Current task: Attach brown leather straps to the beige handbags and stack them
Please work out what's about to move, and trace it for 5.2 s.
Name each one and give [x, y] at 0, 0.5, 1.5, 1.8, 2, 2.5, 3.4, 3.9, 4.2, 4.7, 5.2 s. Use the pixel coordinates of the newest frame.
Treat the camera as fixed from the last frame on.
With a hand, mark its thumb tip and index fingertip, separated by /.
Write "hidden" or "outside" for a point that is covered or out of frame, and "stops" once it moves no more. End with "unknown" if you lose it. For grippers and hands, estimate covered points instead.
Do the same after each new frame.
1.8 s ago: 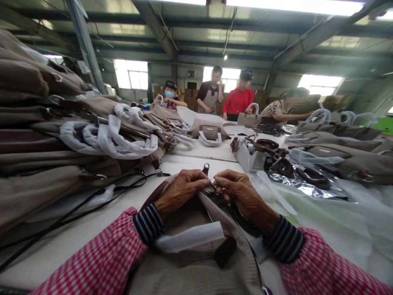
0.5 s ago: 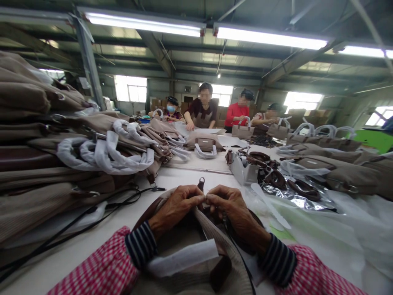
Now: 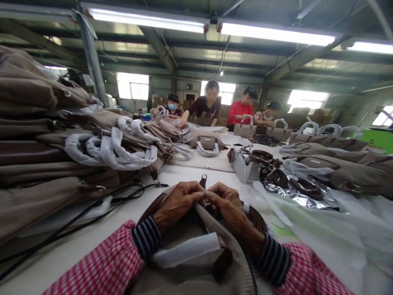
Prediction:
beige handbag with wrapped handles: [195, 250] [198, 273] [203, 290] [189, 283] [184, 281] [177, 292] [171, 280] [159, 274] [161, 276] [170, 242] [171, 230]
coiled brown leather strap: [253, 220] [249, 226] [237, 218] [235, 211] [234, 193] [204, 214] [203, 196] [204, 232] [208, 242] hidden hidden
left hand: [211, 194]/[207, 200] [212, 200]/[221, 199] [206, 217]/[209, 234] [198, 215]/[198, 229] [206, 234]/[204, 243] [198, 244]/[202, 252] [196, 223]/[189, 232] [191, 221]/[179, 228] [189, 226]/[179, 230] [196, 212]/[183, 219] [191, 205]/[186, 211]
right hand: [204, 192]/[208, 198] [243, 208]/[240, 206] [244, 238]/[238, 228] [245, 231]/[240, 223] [235, 216]/[234, 208] [209, 238]/[206, 230] [210, 222]/[211, 214] [209, 254]/[191, 230] [217, 251]/[200, 247] [181, 233]/[187, 234] [182, 225]/[187, 227]

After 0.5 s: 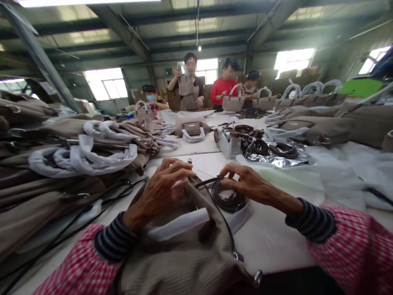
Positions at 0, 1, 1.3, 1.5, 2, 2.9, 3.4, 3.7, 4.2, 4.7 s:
beige handbag with wrapped handles: [181, 242] [180, 253] [170, 251] [167, 250] [161, 259] [156, 253] [148, 251] [150, 252] [158, 224] [158, 215]
coiled brown leather strap: [227, 195] [218, 191] [216, 186] [212, 170] [188, 195] [181, 180] [186, 210] [191, 217] hidden hidden
left hand: [189, 182]/[198, 178] [181, 197]/[184, 211] [176, 197]/[175, 209] [186, 210]/[185, 218] [179, 221]/[185, 225] [177, 204]/[170, 213] [173, 203]/[164, 212] [174, 208]/[164, 213] [177, 195]/[166, 204] [173, 190]/[169, 196]
right hand: [221, 182]/[219, 180] [225, 206]/[220, 199] [226, 200]/[222, 195] [214, 190]/[214, 184] [194, 213]/[193, 207] [189, 200]/[192, 194] [191, 225]/[175, 211] [200, 222]/[185, 222] [170, 215]/[176, 214] [170, 209]/[175, 209]

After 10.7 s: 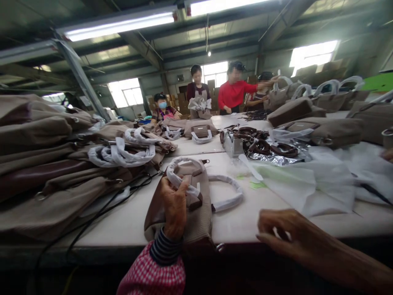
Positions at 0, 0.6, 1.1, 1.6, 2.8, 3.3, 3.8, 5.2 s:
beige handbag with wrapped handles: [183, 205] [179, 205] [181, 214] [180, 213] [179, 210] [196, 209] [198, 210] [193, 212]
left hand: [187, 177]/[179, 176] [190, 204]/[186, 210] [195, 201]/[186, 211] [195, 173]/[194, 178] [189, 169]/[190, 175] [197, 165]/[198, 171] [209, 176]/[213, 168] [205, 188]/[197, 190]
right hand: [261, 235]/[273, 243] [209, 199]/[203, 201] [188, 205]/[185, 202] [190, 207]/[186, 204] [211, 179]/[207, 182] [226, 200]/[229, 204] [215, 192]/[213, 195] [194, 185]/[194, 182]

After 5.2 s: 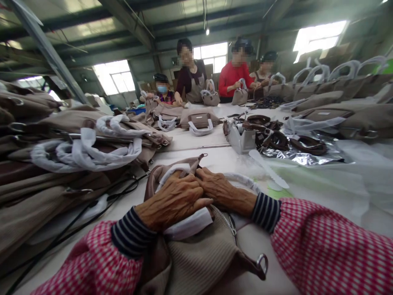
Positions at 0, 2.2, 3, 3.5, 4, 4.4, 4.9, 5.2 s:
beige handbag with wrapped handles: [193, 234] [186, 239] [177, 236] [189, 233] [193, 235] [191, 229] stops
left hand: [210, 202]/[198, 202] [204, 182]/[195, 194] [193, 184]/[182, 195] [198, 194]/[200, 191] [198, 192]/[197, 196] [197, 196]/[195, 205] unknown

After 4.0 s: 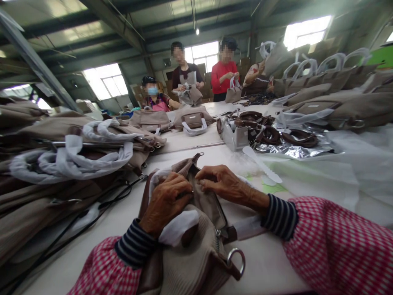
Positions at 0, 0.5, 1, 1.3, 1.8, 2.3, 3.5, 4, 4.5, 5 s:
beige handbag with wrapped handles: [187, 238] [185, 232] [183, 228] [184, 231] [184, 235] [178, 234] [180, 231] [181, 232] [179, 229] [180, 229]
small green sticker: hidden hidden hidden hidden [246, 174] [213, 169] hidden hidden hidden hidden
left hand: [192, 193]/[191, 197] [190, 198]/[190, 207] unknown
right hand: [201, 186]/[195, 187] [199, 198]/[194, 197] [204, 191]/[194, 189] [258, 174]/[259, 180] [251, 176]/[253, 181] [220, 170]/[222, 176] [188, 201]/[181, 196] [190, 201]/[187, 200] [189, 200]/[187, 200] [254, 171]/[246, 170]

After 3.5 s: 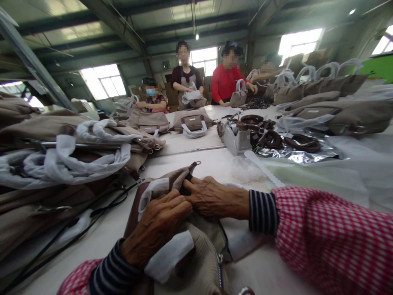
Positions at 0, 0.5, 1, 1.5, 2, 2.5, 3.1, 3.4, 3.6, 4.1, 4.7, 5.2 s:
beige handbag with wrapped handles: [181, 242] [183, 242] [180, 239] [181, 239] [201, 239] [205, 246] [205, 245] [203, 243] [203, 246] [202, 246] [201, 252] [205, 251]
left hand: [185, 207]/[182, 221] [185, 207]/[181, 221] [184, 207]/[182, 220] [185, 201]/[188, 208] [209, 202]/[205, 212] [206, 200]/[205, 209] [205, 199]/[206, 206] [202, 200]/[209, 206] [201, 200]/[209, 205] [203, 181]/[205, 184] [196, 183]/[197, 189] [194, 184]/[195, 189]
right hand: [189, 208]/[182, 202] [191, 207]/[188, 207] [191, 207]/[188, 206] [259, 176]/[251, 175] [250, 174]/[254, 178] [251, 229]/[252, 230] [253, 185]/[253, 193] [238, 190]/[239, 197] [217, 208]/[215, 210] [215, 226]/[215, 226] [219, 198]/[214, 201] [226, 204]/[228, 215]

